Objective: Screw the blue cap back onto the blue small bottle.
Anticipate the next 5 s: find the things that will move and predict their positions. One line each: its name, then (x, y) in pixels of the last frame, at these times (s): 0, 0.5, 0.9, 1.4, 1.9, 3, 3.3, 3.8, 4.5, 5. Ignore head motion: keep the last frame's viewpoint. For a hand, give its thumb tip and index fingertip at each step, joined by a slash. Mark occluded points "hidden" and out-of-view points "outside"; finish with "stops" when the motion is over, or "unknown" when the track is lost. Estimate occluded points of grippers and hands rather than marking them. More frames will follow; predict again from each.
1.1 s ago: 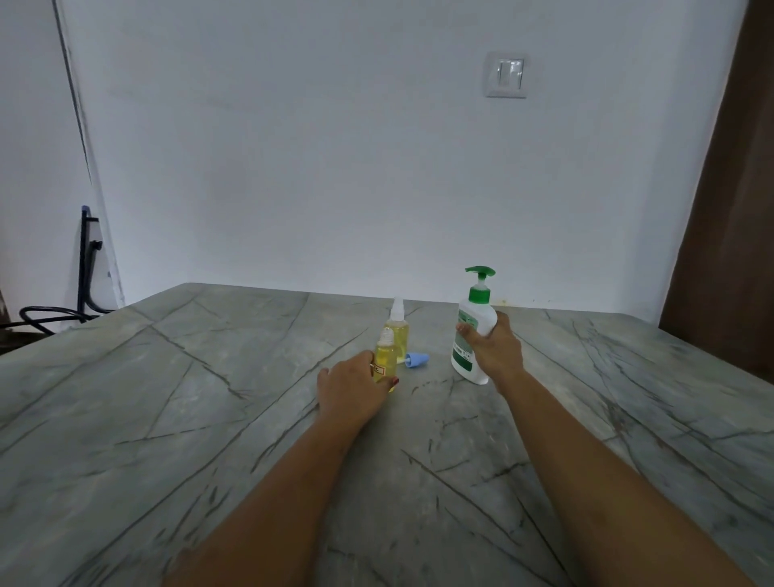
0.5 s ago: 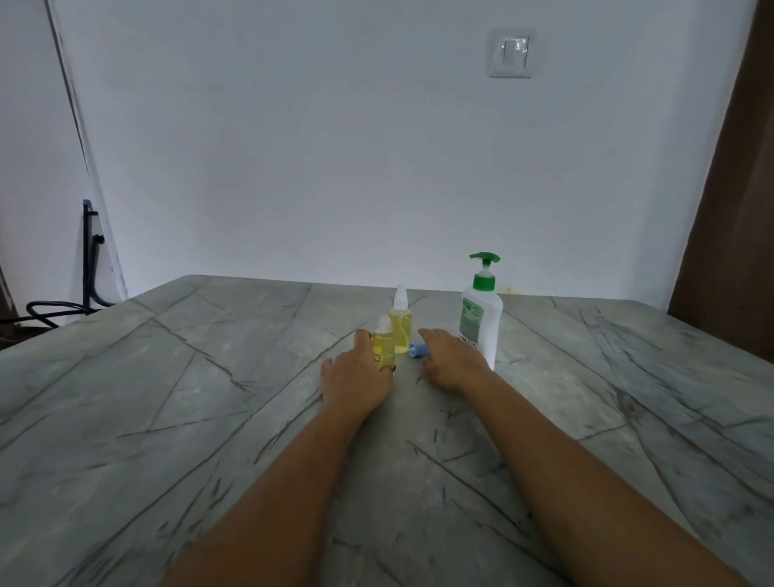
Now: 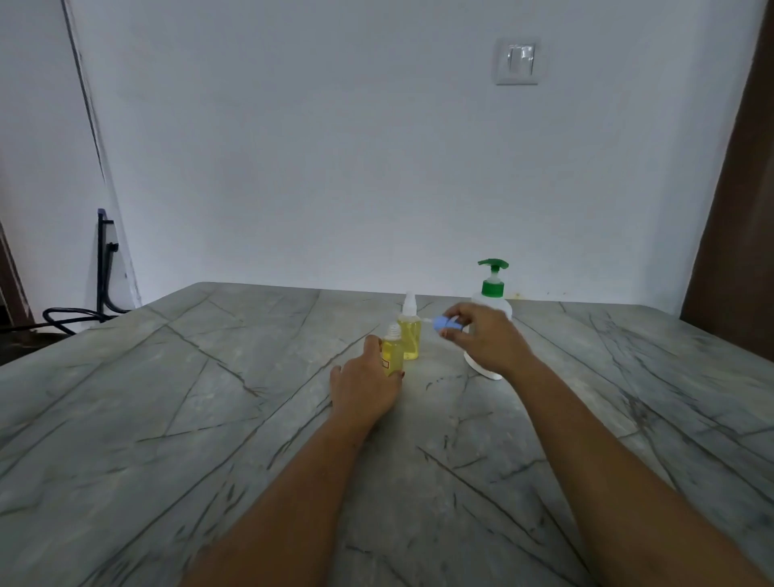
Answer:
blue spray cap with tube: (445, 323) (459, 280) (445, 283) (423, 326) (425, 330) stops
small labelled bottle of yellow liquid: (392, 353) (401, 358) (405, 359) (420, 369) stops
left hand: (400, 364)/(378, 340) (408, 369)/(391, 346) (414, 371)/(398, 345) (425, 377)/(414, 348) (427, 377)/(414, 345) (431, 379)/(415, 344) (430, 378)/(415, 351) (431, 379)/(415, 353) (432, 380)/(412, 352) (431, 378)/(410, 348)
right hand: (440, 329)/(443, 318) (458, 283)/(448, 280) (445, 279)/(435, 285) (424, 321)/(413, 313) (417, 326)/(425, 318) (409, 340)/(421, 312) (415, 339)/(413, 312) (418, 338)/(411, 311) (416, 338)/(418, 316) (416, 346)/(413, 317)

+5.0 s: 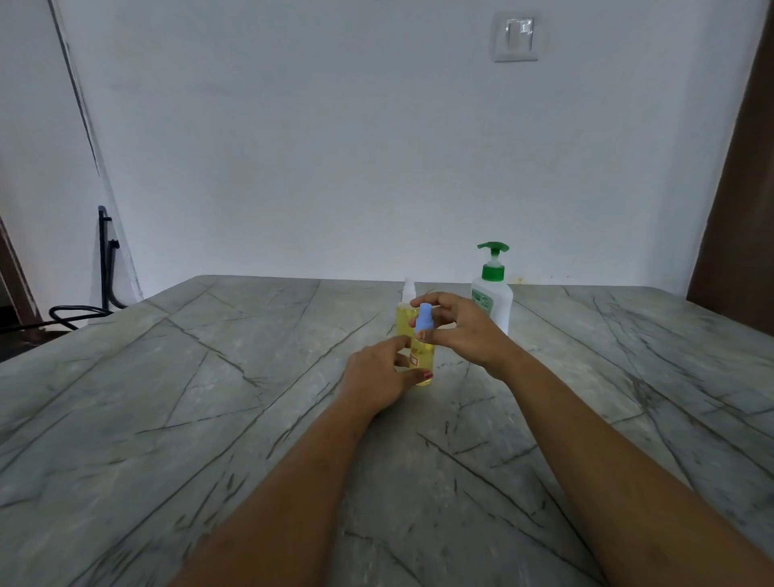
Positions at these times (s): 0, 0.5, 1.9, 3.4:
blue spray cap with tube: (424, 318) (417, 316) (364, 295) (365, 294)
small labelled bottle of yellow liquid: (422, 357) (414, 355) (363, 326) (365, 324)
white soap bottle with green pump: (492, 309) (492, 309) (492, 309) (476, 305)
left hand: (431, 365)/(410, 335) (425, 362)/(401, 336) (380, 333)/(348, 318) (366, 336)/(356, 326)
right hand: (415, 332)/(412, 303) (403, 325)/(420, 300) (393, 332)/(417, 310) (436, 323)/(498, 292)

